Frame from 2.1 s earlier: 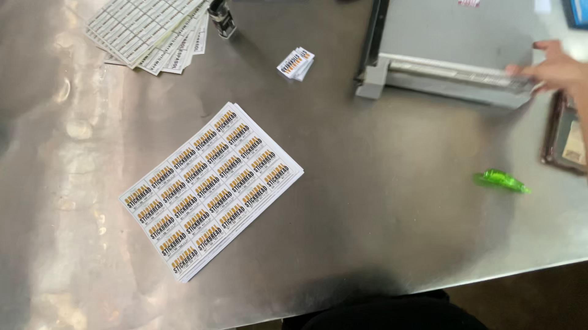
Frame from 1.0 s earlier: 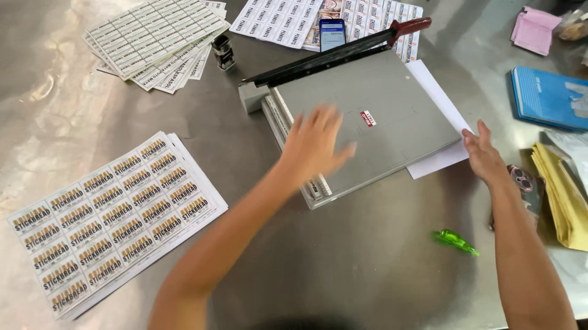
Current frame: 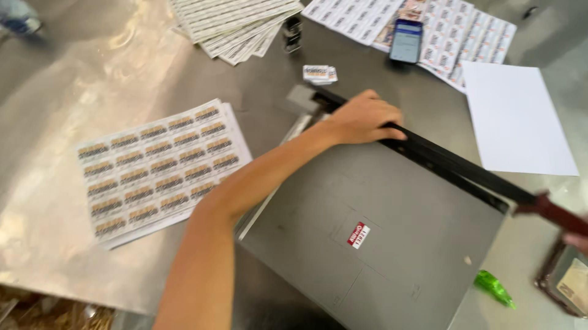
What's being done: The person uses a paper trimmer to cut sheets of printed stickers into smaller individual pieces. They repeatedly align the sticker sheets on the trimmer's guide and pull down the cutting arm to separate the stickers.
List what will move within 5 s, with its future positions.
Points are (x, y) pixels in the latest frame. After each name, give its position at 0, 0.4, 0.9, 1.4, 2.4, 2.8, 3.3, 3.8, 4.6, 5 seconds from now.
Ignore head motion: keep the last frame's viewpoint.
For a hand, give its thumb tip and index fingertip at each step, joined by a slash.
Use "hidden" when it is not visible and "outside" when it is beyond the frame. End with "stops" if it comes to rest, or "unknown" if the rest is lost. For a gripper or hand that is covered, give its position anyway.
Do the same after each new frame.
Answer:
grey paper trimmer with red handle: (372, 234) (382, 232) (293, 172) (223, 169) (243, 162) (246, 154) (223, 200) (192, 184) stops
stack of Stickbread sticker sheets: (161, 171) (180, 169) (39, 194) (21, 197) (28, 196) stops
single Stickbread sticker sheet: hidden hidden hidden hidden outside (9, 186) (185, 129) (197, 162) (204, 166) (245, 171)
left hand: (403, 140)/(395, 130) (254, 138)/(225, 108) (116, 160)/(76, 133) (107, 173)/(73, 153) (172, 183)/(141, 151) outside (73, 132)/(6, 93) (235, 132)/(224, 112) (241, 137)/(238, 106) (257, 111)/(254, 81)
right hand: (527, 165)/(539, 154) (489, 221)/(500, 210) (439, 233)/(448, 218) (341, 302)/(337, 266) (396, 218)/(408, 221) (411, 202)/(417, 214) (389, 258)/(397, 254) (365, 268)/(373, 255) (361, 265)/(369, 255) (358, 278)/(374, 250)

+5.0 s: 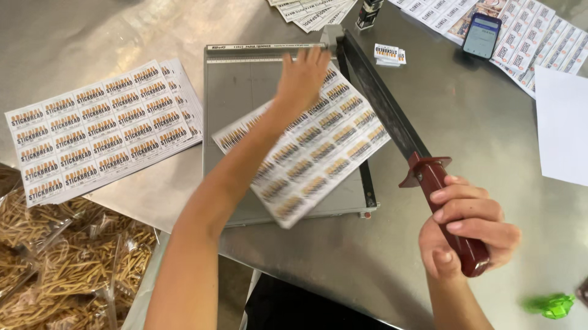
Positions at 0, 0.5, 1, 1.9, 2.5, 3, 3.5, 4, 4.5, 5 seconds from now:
grey paper trimmer with red handle: (287, 131) (279, 127) (272, 122) (277, 120) (278, 125) (278, 127) (279, 129) (282, 120) (277, 126) (281, 122)
single Stickbread sticker sheet: (303, 142) (279, 96) (280, 99) (281, 98) (281, 100) (281, 102) (280, 100) (274, 135) (296, 122) (303, 117)
left hand: (322, 86)/(325, 57) (344, 96)/(337, 72) (339, 81)/(328, 59) (340, 82)/(330, 62) (339, 85)/(329, 64) (340, 86)/(330, 65) (340, 86)/(328, 65) (317, 101)/(300, 75) (337, 85)/(330, 64) (337, 81)/(331, 59)
right hand: (445, 246)/(458, 226) (509, 188)/(490, 179) (478, 200)/(480, 196) (419, 236)/(428, 233) (390, 253)/(400, 252) (386, 244)/(390, 244) (374, 255)/(376, 255) (459, 205)/(461, 198) (440, 208)/(445, 200) (435, 209)/(441, 200)

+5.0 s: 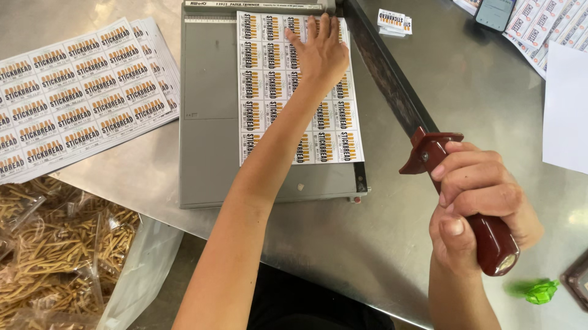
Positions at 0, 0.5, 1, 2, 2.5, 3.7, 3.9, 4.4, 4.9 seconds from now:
single Stickbread sticker sheet: (298, 87) (299, 88) (298, 87) (300, 88) (299, 90) (274, 93) (270, 84) (273, 71) (271, 70)
left hand: (338, 44)/(332, 17) (340, 45)/(332, 19) (340, 45)/(330, 18) (340, 46)/(332, 19) (341, 47)/(332, 19) (337, 83)/(335, 51) (334, 64)/(334, 40) (336, 48)/(335, 23) (335, 49)/(335, 24)
right hand: (449, 217)/(455, 203) (447, 214)/(454, 205) (438, 216)/(448, 207) (387, 229)/(401, 230) (370, 236)/(386, 240) (470, 229)/(476, 206) (459, 223)/(462, 204) (452, 220)/(456, 203) (455, 219)/(459, 204)

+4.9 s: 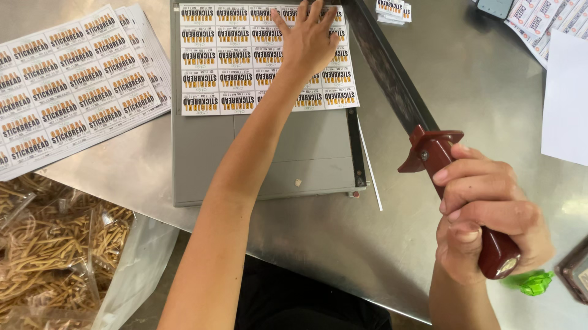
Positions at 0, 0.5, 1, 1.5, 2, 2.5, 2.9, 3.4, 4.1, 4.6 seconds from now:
grey paper trimmer with red handle: (264, 96) (265, 93) (264, 93) (265, 96) (263, 95) (220, 127) (260, 96) (269, 83) (276, 83) (272, 86)
single Stickbread sticker sheet: (265, 58) (267, 57) (267, 55) (268, 58) (264, 57) (267, 88) (295, 82) stops
left hand: (333, 34)/(332, 7) (334, 34)/(333, 5) (334, 35)/(332, 6) (333, 35)/(332, 5) (336, 39)/(304, 1) (310, 51)/(300, 16) (339, 44)/(331, 7) stops
right hand: (464, 227)/(466, 209) (422, 234)/(425, 225) (393, 237)/(399, 238) (375, 237)/(387, 242) (403, 259)/(419, 231) (537, 242)/(513, 205) (520, 227)/(508, 194) (507, 224)/(498, 195) (467, 236)/(467, 218) (406, 249)/(412, 238)

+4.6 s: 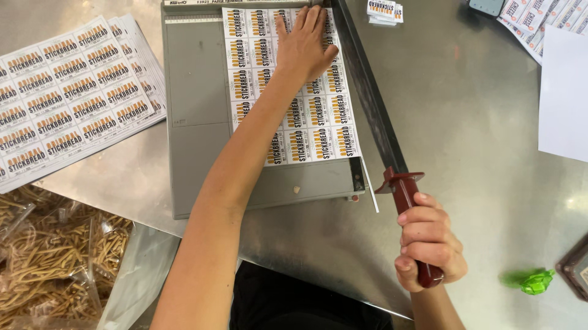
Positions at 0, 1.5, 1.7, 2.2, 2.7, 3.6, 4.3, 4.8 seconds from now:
grey paper trimmer with red handle: (257, 104) (256, 103) (257, 104) (205, 137) (246, 113) (246, 113) (246, 125) (246, 120)
single Stickbread sticker sheet: (288, 85) (289, 85) (290, 85) (283, 92) (205, 113) (204, 117) (284, 77) (290, 63)
long white paper strip: (367, 177) (367, 177) (367, 177) (367, 177) (367, 177) (455, 229) hidden hidden
long white paper strip: hidden hidden hidden (368, 69) (386, 75) (423, 87) (466, 125) (466, 125)
short white paper strip: hidden hidden hidden hidden hidden (458, 88) (498, 128) (498, 128)
thin white paper sliver: hidden hidden hidden hidden hidden (432, 84) (458, 111) (458, 111)
left hand: (333, 47)/(321, 8) (332, 46)/(320, 10) (334, 47)/(321, 10) (332, 61)/(314, 19) (265, 121)/(233, 80) (260, 124)/(233, 86) (327, 59)/(318, 25) (334, 46)/(325, 12)
right hand: (401, 260)/(407, 248) (366, 251)/(379, 253) (357, 260)/(370, 251) (507, 282)/(530, 177) (358, 102)/(358, 96) (437, 136)/(443, 119) (538, 264)/(540, 193) (527, 281)/(519, 249)

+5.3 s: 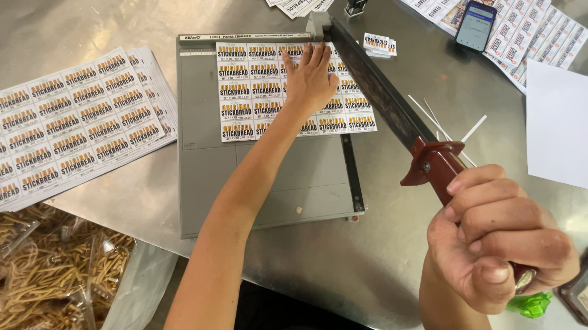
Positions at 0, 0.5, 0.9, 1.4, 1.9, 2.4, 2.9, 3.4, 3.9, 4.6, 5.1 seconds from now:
single Stickbread sticker sheet: (292, 89) (293, 90) (292, 90) (292, 91) (293, 91) (293, 92) (294, 93) (293, 93) (293, 93) (294, 92) (306, 98)
left hand: (331, 75)/(325, 47) (331, 75)/(325, 46) (330, 75)/(324, 47) (330, 76)/(324, 48) (331, 76)/(324, 48) (330, 77)/(321, 49) (330, 79)/(322, 50) (330, 80)/(321, 51) (330, 79)/(322, 51) (324, 80)/(315, 52) (321, 86)/(313, 56)
right hand: (493, 262)/(491, 246) (487, 266)/(484, 249) (479, 265)/(477, 248) (458, 261)/(462, 249) (466, 255)/(485, 241) (409, 249)/(422, 247) (384, 258)/(401, 264) (375, 260)/(393, 269) (374, 262)/(390, 270) (372, 263)/(389, 259) (572, 193)/(530, 165)

